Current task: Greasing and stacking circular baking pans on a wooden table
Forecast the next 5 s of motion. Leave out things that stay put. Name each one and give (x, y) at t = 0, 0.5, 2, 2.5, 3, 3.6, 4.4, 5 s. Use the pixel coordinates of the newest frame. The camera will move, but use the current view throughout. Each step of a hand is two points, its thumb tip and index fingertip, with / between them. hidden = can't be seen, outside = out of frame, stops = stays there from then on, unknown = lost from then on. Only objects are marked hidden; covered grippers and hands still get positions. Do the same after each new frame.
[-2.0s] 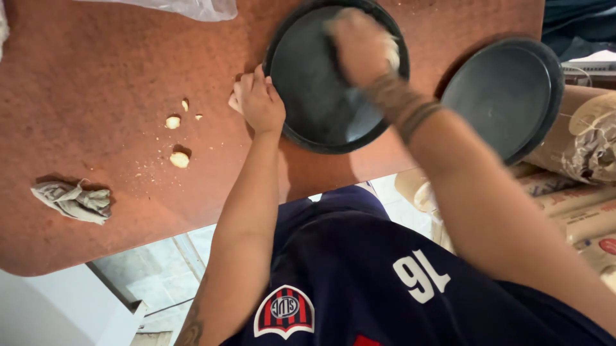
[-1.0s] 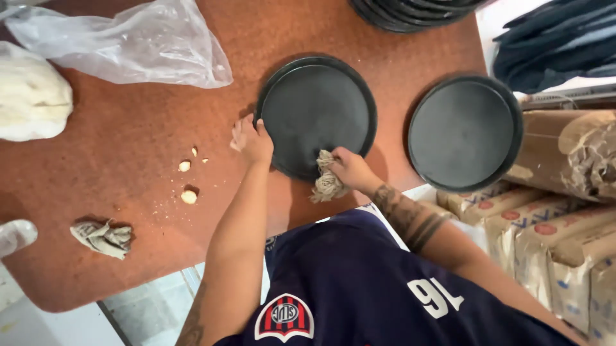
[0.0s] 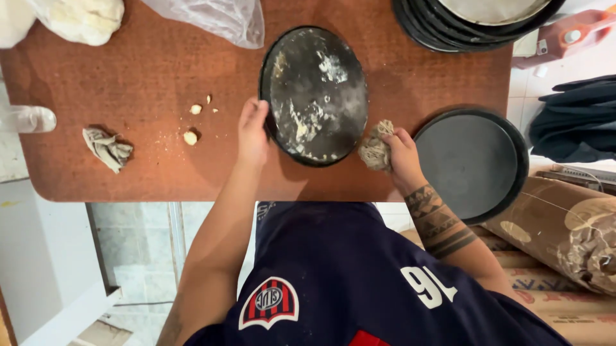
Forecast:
black round baking pan: (314, 96) (312, 95) (237, 68) (245, 64) (230, 85) (190, 91) (245, 107) (349, 164)
frayed beige rag: (377, 146) (288, 130) (246, 112) (215, 79) (223, 96) (143, 4) (299, 121) (452, 148)
left hand: (260, 102)/(266, 104) (261, 110)/(268, 117) (193, 107)/(198, 118) (205, 123)/(207, 133) (203, 130)/(200, 138) (155, 139)/(152, 149) (114, 159)/(138, 141) (273, 138)/(292, 136)
right hand: (383, 136)/(383, 136) (294, 158)/(281, 136) (247, 166)/(229, 129) (226, 124)/(209, 99) (233, 124)/(224, 100) (177, 43)/(186, 45) (314, 83)/(300, 78) (454, 151)/(444, 147)

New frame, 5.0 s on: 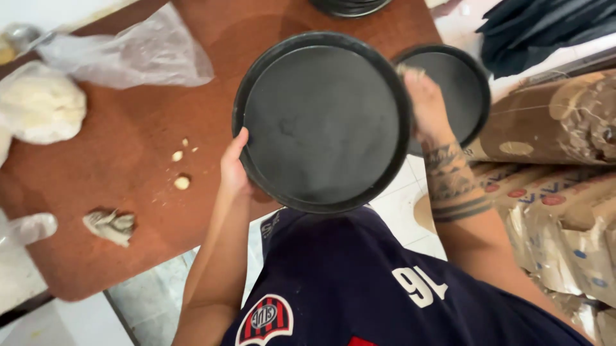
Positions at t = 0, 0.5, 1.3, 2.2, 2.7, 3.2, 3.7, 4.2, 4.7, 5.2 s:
black round baking pan: (322, 122) (418, 102) (433, 99) stops
frayed beige rag: (406, 75) (457, 211) (353, 151) (231, 114) (219, 110) (230, 107) (254, 99) (308, 74) (422, 85) (415, 77)
left hand: (247, 129)/(265, 126) (379, 110)/(380, 111) (341, 127)/(349, 133) (199, 105)/(193, 115) (188, 121)/(178, 106) (174, 115)/(164, 103) (285, 151)/(285, 135) (313, 93)/(302, 72) outside outside
right hand: (409, 75)/(400, 79) (465, 190)/(457, 197) (361, 165)/(360, 154) (268, 109)/(286, 106) (261, 122)/(262, 83) (289, 80)/(301, 75) (291, 86)/(283, 82) (316, 72)/(317, 59) (429, 79)/(429, 72) (424, 71)/(424, 64)

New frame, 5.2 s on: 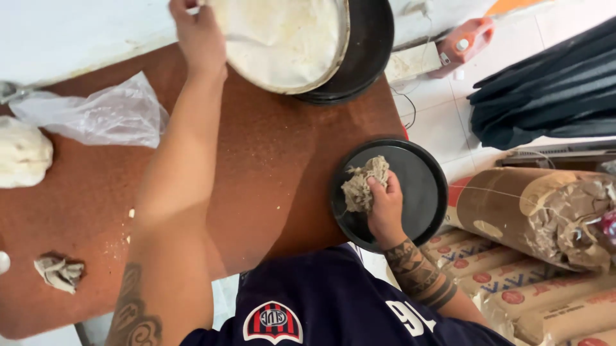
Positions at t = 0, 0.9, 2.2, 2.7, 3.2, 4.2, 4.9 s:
frayed beige rag: (364, 184) (279, 222) (162, 190) (138, 204) (191, 193) (157, 234) (114, 234)
silver round baking pan: (274, 27) (198, 186) (182, 188) (170, 194) (135, 174) (135, 170) (149, 180)
left hand: (201, 6)/(198, 7) (153, 221)/(147, 207) (117, 233)/(135, 218) (98, 242)/(113, 223) (86, 236)/(91, 219) (82, 237)/(95, 224) (106, 243)/(118, 227)
right hand: (372, 180)/(375, 171) (281, 216)/(288, 207) (156, 185)/(145, 174) (125, 185)/(108, 181) (188, 196)/(189, 189) (167, 239)/(168, 230) (115, 215)/(95, 214)

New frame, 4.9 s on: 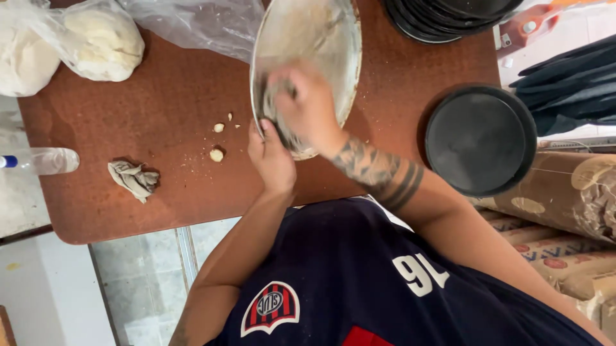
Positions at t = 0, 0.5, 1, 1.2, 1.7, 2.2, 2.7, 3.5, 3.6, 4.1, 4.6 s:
frayed beige rag: (279, 108) (366, 91) (406, 99) (422, 102) (336, 81) (297, 88) (280, 108) (378, 21) (368, 31) (314, 96) (301, 43)
silver round baking pan: (306, 65) (297, 79) (333, 105) (312, 79) (336, 73) (303, 73) (304, 42) (292, 52) (296, 49) (277, 50) (313, 80)
left hand: (265, 117)/(267, 109) (233, 120)/(234, 109) (249, 103)/(265, 89) (248, 103)/(261, 90) (285, 127)/(299, 121) (277, 120)/(284, 108) (259, 108)/(270, 99) (264, 103)/(253, 72) (273, 106)/(260, 72) (260, 112)/(243, 83) (299, 136)/(298, 120)
right hand: (283, 88)/(271, 80) (376, 81)/(380, 62) (420, 73)/(419, 56) (441, 93)/(438, 80) (348, 78)/(353, 41) (309, 92)/(313, 65) (296, 110)/(289, 78) (372, 35)/(379, 14) (352, 62)/(364, 40) (334, 100)/(327, 81) (312, 44)/(310, 19)

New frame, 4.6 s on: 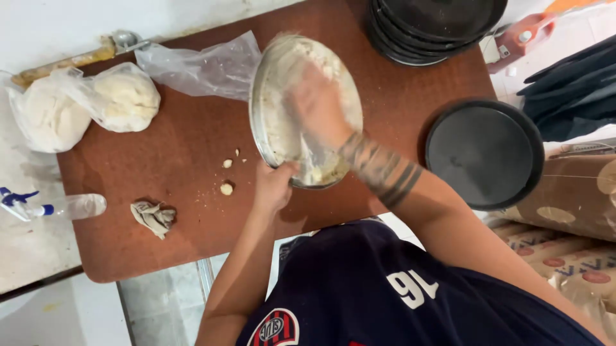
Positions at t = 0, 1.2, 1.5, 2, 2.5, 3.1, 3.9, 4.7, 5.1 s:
frayed beige rag: (289, 82) (373, 153) (419, 130) (573, 170) outside (470, 169) (430, 202) (489, 158) (497, 153)
silver round baking pan: (306, 111) (298, 116) (335, 109) (452, 165) (483, 150) stops
left hand: (297, 164)/(295, 149) (274, 175)/(259, 154) (267, 161)/(277, 141) (402, 160)/(397, 160) (452, 163)/(425, 161) (390, 221)/(390, 201) (328, 158)/(310, 140) (306, 152)/(285, 147) (438, 96)/(434, 78)
right hand: (299, 81)/(295, 61) (375, 144)/(366, 141) (402, 143)/(412, 113) (571, 168)/(597, 151) (613, 219)/outside (476, 167)/(479, 146) (438, 207)/(441, 180) (495, 160)/(487, 141) (503, 157)/(495, 136)

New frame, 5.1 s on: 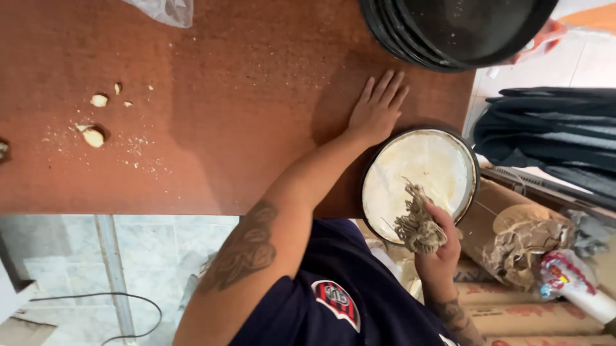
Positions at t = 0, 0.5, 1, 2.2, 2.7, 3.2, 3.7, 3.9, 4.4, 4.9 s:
frayed beige rag: (420, 225) (398, 210) (396, 212) (494, 198) (209, 193) (16, 98) (139, 212) (176, 115) (315, 195) (453, 269)
worn dark round baking pan: (472, 14) (472, 14) (472, 14) outside (216, 123) (84, 201) (19, 181) (177, 216) (255, 241) (427, 213)
left hand: (399, 111)/(405, 86) (203, 61)/(165, 48) (161, 93)/(147, 108) (243, 10)/outside (117, 149)/(135, 119) (41, 176)/(68, 142) (54, 185)/(64, 157) (132, 205)/(141, 174) (139, 211)/(161, 175) (368, 179)/(359, 173)
right hand: (423, 232)/(426, 206) (405, 218)/(403, 192) (393, 217)/(403, 194) (500, 206)/(527, 171) (208, 200)/(210, 176) (32, 112)/(22, 71) (141, 224)/(141, 191) (197, 135)/(193, 107) (330, 209)/(337, 198) (474, 268)/(463, 259)

